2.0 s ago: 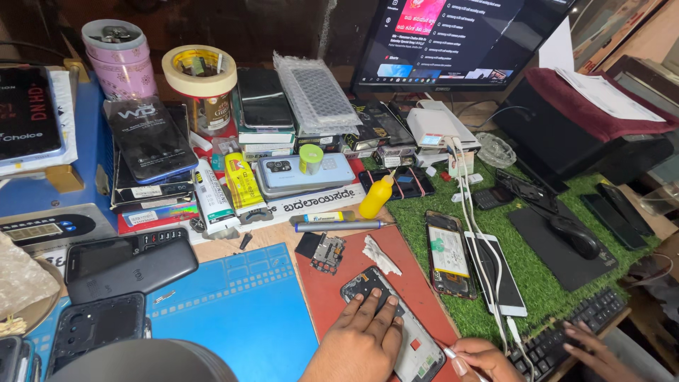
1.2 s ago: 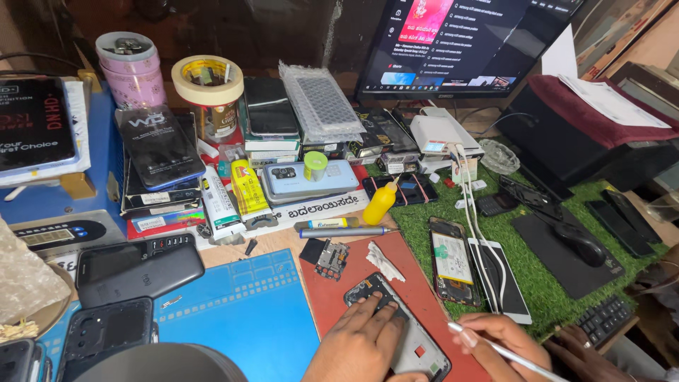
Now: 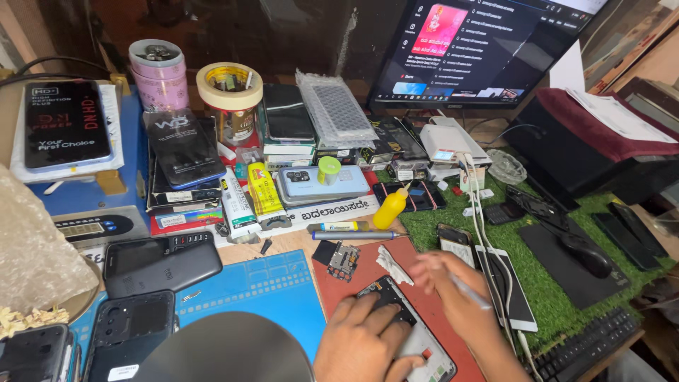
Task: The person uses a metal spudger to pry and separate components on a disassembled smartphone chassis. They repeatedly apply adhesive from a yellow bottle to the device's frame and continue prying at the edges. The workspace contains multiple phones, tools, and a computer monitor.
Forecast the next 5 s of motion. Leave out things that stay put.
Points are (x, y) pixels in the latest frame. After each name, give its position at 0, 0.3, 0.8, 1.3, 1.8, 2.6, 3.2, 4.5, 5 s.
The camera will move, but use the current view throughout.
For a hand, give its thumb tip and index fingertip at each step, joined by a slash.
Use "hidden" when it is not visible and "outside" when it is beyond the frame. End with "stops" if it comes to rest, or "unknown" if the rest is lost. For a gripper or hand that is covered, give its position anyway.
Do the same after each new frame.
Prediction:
silver metal spudger: (467, 290) (415, 273) (411, 284) (412, 292) (402, 297) (400, 287) (400, 287) (398, 285) (416, 263)
crumpled white tissue: (393, 266) (386, 264) (384, 273) (391, 275) (378, 279) (386, 274) (390, 279) (382, 279) (398, 258)
right hand: (429, 266)/(416, 261) (390, 261)/(390, 254) (387, 278)/(388, 272) (401, 281)/(399, 276) (390, 282)/(384, 275) (392, 281)/(392, 275) (390, 279)/(395, 276) (383, 274)/(385, 272) (407, 252)/(409, 242)

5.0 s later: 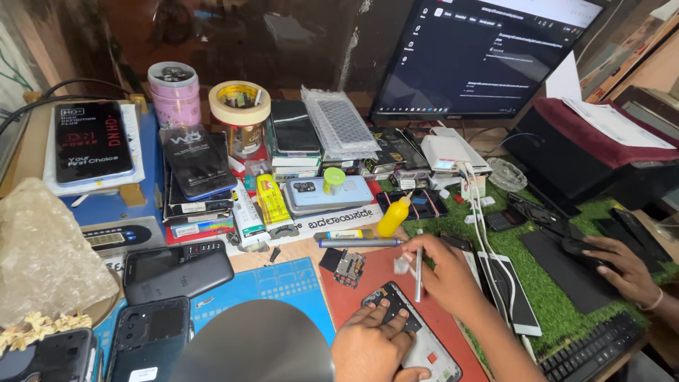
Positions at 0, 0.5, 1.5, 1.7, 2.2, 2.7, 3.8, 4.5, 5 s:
silver metal spudger: (419, 270) (452, 289) (451, 296) (449, 297) (448, 297) (446, 297) (438, 300) stops
right hand: (411, 259)/(412, 249) (428, 280)/(417, 274) (420, 291)/(420, 289) (419, 291)/(418, 290) (418, 289)/(417, 290) (418, 287)/(416, 291) (408, 292)/(409, 291) stops

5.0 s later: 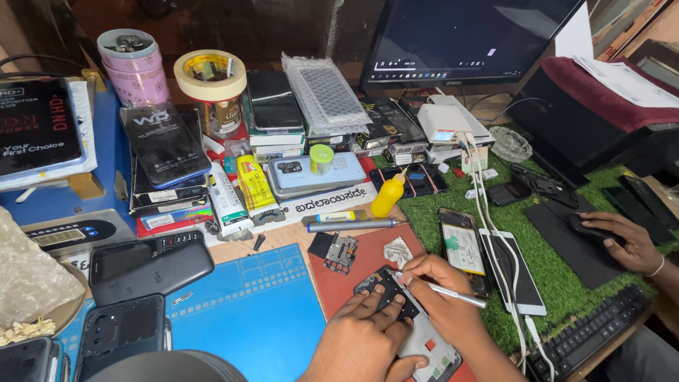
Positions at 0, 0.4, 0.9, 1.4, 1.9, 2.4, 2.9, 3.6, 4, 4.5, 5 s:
silver metal spudger: (441, 290) (442, 292) (441, 293) (443, 301) (439, 302) stops

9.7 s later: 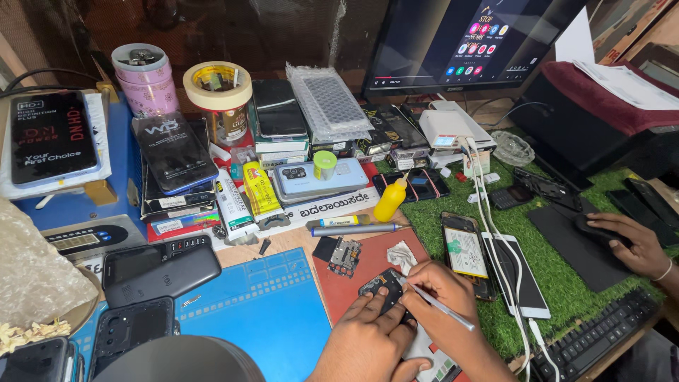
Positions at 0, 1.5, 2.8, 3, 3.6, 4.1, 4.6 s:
silver metal spudger: (438, 305) (436, 303) (437, 302) (439, 304) (447, 303) (444, 302) (453, 298)
right hand: (406, 292)/(412, 283) (407, 291)/(411, 284) (407, 287)/(412, 282) (411, 289)/(414, 285) (414, 285)/(419, 283) (413, 284)/(416, 283) (427, 264)/(426, 256)

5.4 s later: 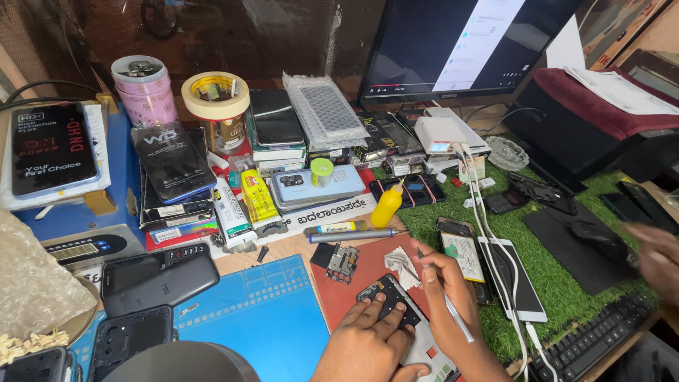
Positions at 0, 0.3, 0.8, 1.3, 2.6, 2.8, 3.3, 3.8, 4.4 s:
silver metal spudger: (449, 303) (453, 308) (465, 322) (446, 320) (455, 308) (462, 311) (463, 308) (452, 311) (447, 313)
right hand: (427, 270)/(419, 261) (435, 273)/(420, 261) (431, 283)/(420, 276) (415, 284)/(417, 279) (416, 287)/(418, 283) (419, 287)/(422, 282) (424, 287)/(428, 279) (421, 293)/(421, 282) (418, 295)/(418, 282)

